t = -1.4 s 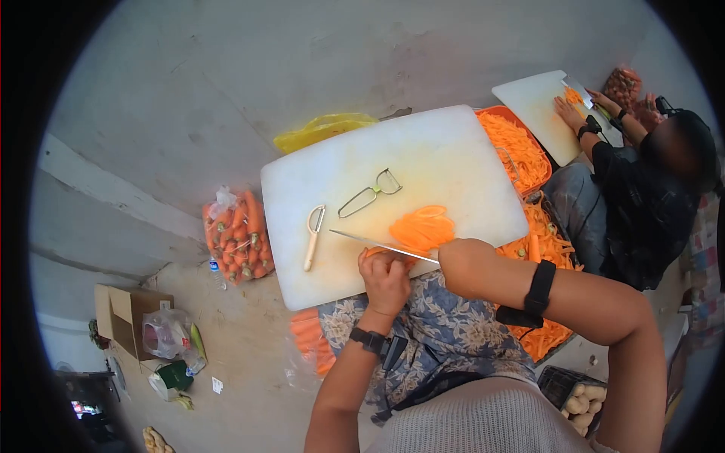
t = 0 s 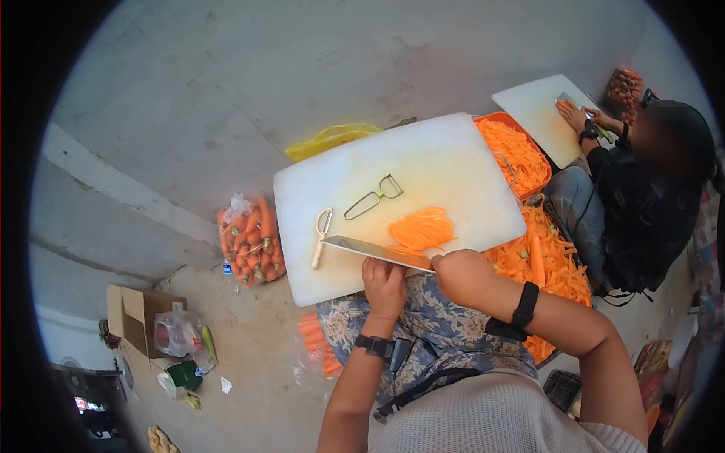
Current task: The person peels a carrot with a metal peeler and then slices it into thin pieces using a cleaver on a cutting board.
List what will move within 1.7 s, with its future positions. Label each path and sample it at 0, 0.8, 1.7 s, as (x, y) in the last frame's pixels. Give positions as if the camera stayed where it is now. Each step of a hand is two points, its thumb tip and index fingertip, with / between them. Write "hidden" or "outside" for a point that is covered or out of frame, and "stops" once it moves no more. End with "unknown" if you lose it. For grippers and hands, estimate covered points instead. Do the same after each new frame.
right hand: (441, 276)/(443, 273) (458, 278)/(455, 275) (432, 267)/(432, 262)

